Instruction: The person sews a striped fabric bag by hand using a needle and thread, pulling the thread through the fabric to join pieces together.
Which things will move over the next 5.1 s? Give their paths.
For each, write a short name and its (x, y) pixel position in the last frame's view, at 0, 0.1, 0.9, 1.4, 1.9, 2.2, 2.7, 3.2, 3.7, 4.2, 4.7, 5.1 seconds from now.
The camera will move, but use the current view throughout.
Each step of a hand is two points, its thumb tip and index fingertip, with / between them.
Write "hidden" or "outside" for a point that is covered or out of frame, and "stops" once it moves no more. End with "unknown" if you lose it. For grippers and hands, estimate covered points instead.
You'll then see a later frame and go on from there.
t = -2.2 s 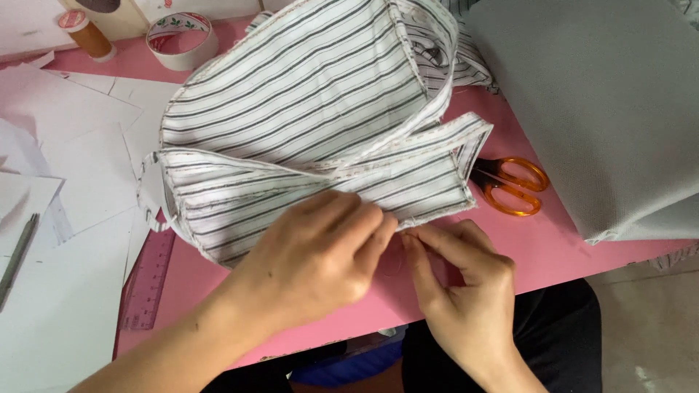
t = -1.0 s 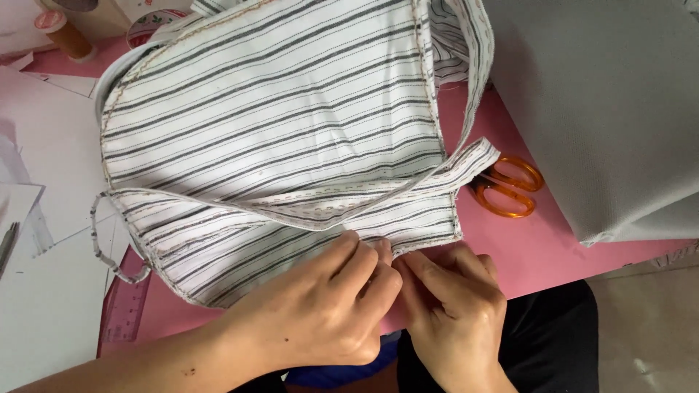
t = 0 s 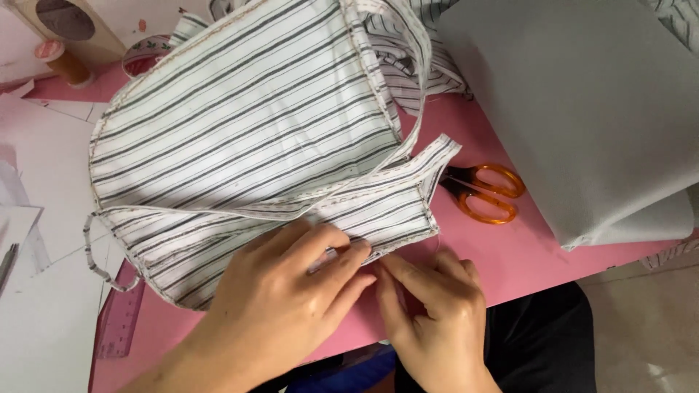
left hand: (369, 268)/(362, 252) (356, 249)/(363, 247) (363, 243)/(363, 243) (364, 241)/(361, 242) (364, 240)/(361, 242) (364, 243)/(361, 243) (362, 239)/(360, 244) (367, 247)/(361, 250) (351, 262)/(358, 255) (342, 271)/(345, 256) (340, 287)/(354, 272) (340, 284)/(353, 269)
right hand: (383, 274)/(382, 257) (383, 274)/(379, 254) (384, 281)/(376, 253) (385, 283)/(374, 253) (384, 281)/(373, 256) (384, 282)/(374, 258) (383, 282)/(370, 260) (380, 286)/(365, 269) (381, 279)/(378, 311) (378, 269)/(351, 262) (383, 276)/(367, 271) (381, 275)/(366, 276)

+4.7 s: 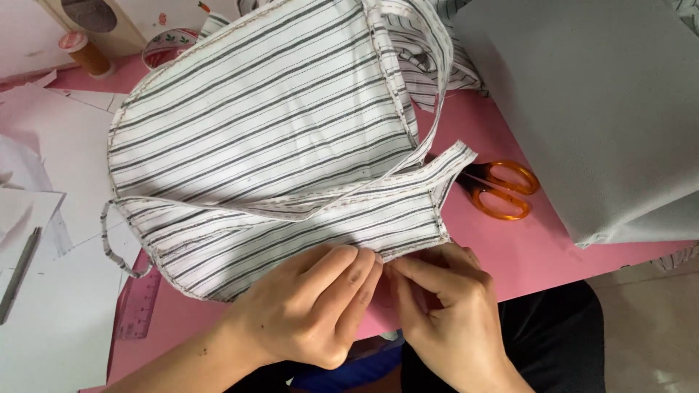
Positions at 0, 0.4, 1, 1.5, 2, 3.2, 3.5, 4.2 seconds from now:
striped fabric bag: (278, 155) (274, 158) (271, 162) (264, 163) (279, 157) (245, 163) (220, 146) (214, 134)
sewing needle with thread: hidden hidden hidden hidden hidden hidden (331, 210) (318, 189)
left hand: (360, 278)/(372, 265) (360, 275)/(372, 262) (354, 278)/(373, 264) (361, 273)/(370, 263) (370, 284)/(374, 263) (343, 268)/(350, 263) (314, 227)/(312, 231) (314, 215)/(311, 203)
right hand: (398, 271)/(382, 266) (397, 270)/(381, 270) (395, 269)/(382, 266) (397, 270)/(387, 267) (405, 274)/(390, 260) (377, 249)/(368, 252) (374, 126)/(380, 150) (340, 205)/(319, 199)

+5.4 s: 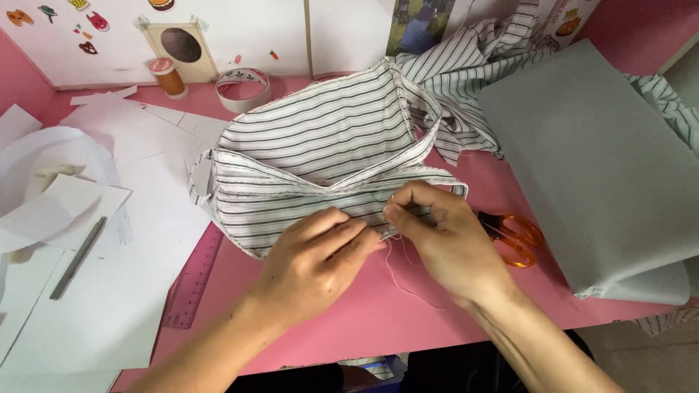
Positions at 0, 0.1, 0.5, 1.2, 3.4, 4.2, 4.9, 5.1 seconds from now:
striped fabric bag: (317, 169) (320, 171) (328, 160) (329, 156) (335, 160) (338, 156) (343, 161) (340, 163)
sewing needle with thread: (389, 214) (410, 211) (558, 189) (393, 232) (348, 367) (373, 216) (392, 218) (497, 210)
left hand: (384, 236)/(367, 238) (380, 242)/(374, 243) (378, 222)/(373, 228) (363, 210)/(369, 211) (363, 213)/(368, 212) (338, 218)/(347, 220) (380, 219)/(377, 216) (373, 220)/(372, 212)
right hand: (384, 207)/(391, 226) (418, 182)/(412, 181) (581, 153)/(570, 155) (400, 240)/(404, 228) outside (393, 223)/(385, 210) (408, 219)/(402, 206) (555, 184)/(533, 186)

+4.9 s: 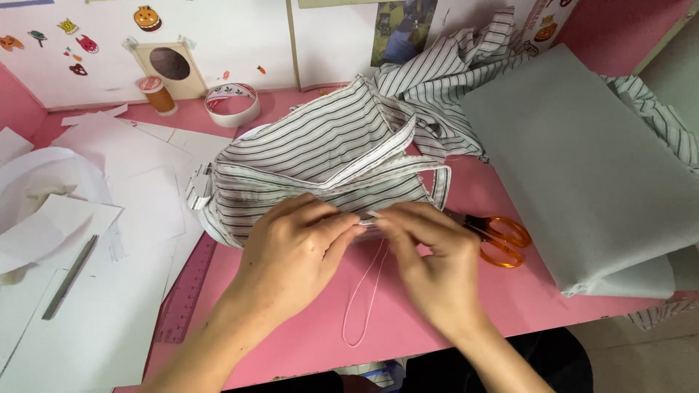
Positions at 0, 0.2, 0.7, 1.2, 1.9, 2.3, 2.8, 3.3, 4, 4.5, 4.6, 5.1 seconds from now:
striped fabric bag: (320, 169) (318, 171) (319, 178) (333, 186) (339, 199) (335, 198) (334, 198) (328, 197) (331, 199) (328, 201) (327, 201) (324, 195)
sewing needle with thread: (369, 222) (469, 210) (430, 242) (394, 271) (397, 287) (397, 289) hidden hidden hidden hidden hidden hidden
left hand: (358, 224)/(355, 220) (352, 224)/(351, 217) (356, 230)/(364, 225) (374, 261)/(383, 250) (389, 280)/(395, 280) (382, 272)/(392, 277) (387, 284)/(388, 282) (388, 283)/(392, 279) (391, 282)/(389, 277) (387, 283)/(388, 277) stops
right hand: (385, 222)/(379, 210) (522, 182)/(502, 185) (496, 232)/(495, 231) (395, 286)/(390, 276) (404, 301)/(400, 283) (404, 300)/(398, 288) (412, 302)/(397, 288) (408, 296)/(399, 283) (412, 292)/(400, 285) (412, 290)/(400, 284) (411, 289)/(399, 285) (404, 295)/(398, 284)

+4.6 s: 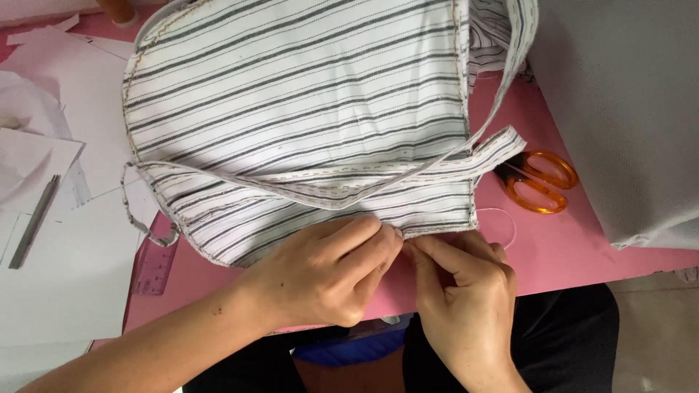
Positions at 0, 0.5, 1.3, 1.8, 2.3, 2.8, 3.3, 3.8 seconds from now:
striped fabric bag: (308, 131) (301, 122) (299, 127) (300, 128) (315, 124) (282, 99) (268, 90) (270, 83)
sewing needle with thread: hidden hidden hidden hidden hidden (626, 192) (411, 244) (381, 186)
left hand: (384, 242)/(387, 235) (381, 246)/(385, 240) (377, 245)/(372, 256) (373, 247)/(368, 259) (362, 254)/(378, 248) (336, 196)/(364, 207) (305, 158)/(335, 172) (323, 164)/(333, 175)
right hand: (420, 246)/(405, 241) (411, 253)/(404, 240) (422, 257)/(421, 249) (412, 250)/(403, 239) (408, 255)/(396, 242) (596, 222)/(559, 215) (413, 265)/(401, 257) (415, 188)/(402, 180)

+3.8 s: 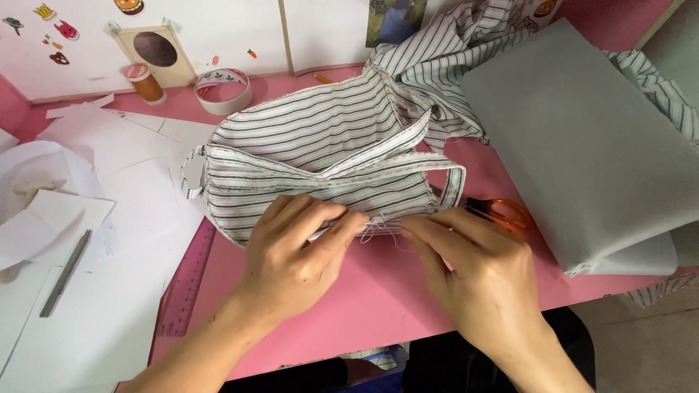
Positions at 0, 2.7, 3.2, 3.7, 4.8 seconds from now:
striped fabric bag: (317, 162) (323, 166) (327, 164) (328, 164) (343, 167)
sewing needle with thread: (391, 227) (359, 379) (396, 273) (383, 264) (368, 318)
left hand: (350, 213)/(358, 220) (357, 220)/(358, 212) (358, 217)/(360, 209) (359, 220)/(359, 213) (365, 239)/(377, 236)
right hand: (414, 227)/(405, 222) (375, 367)/(374, 385) (401, 273)/(375, 259) (388, 276)/(384, 262) (373, 323)/(365, 302)

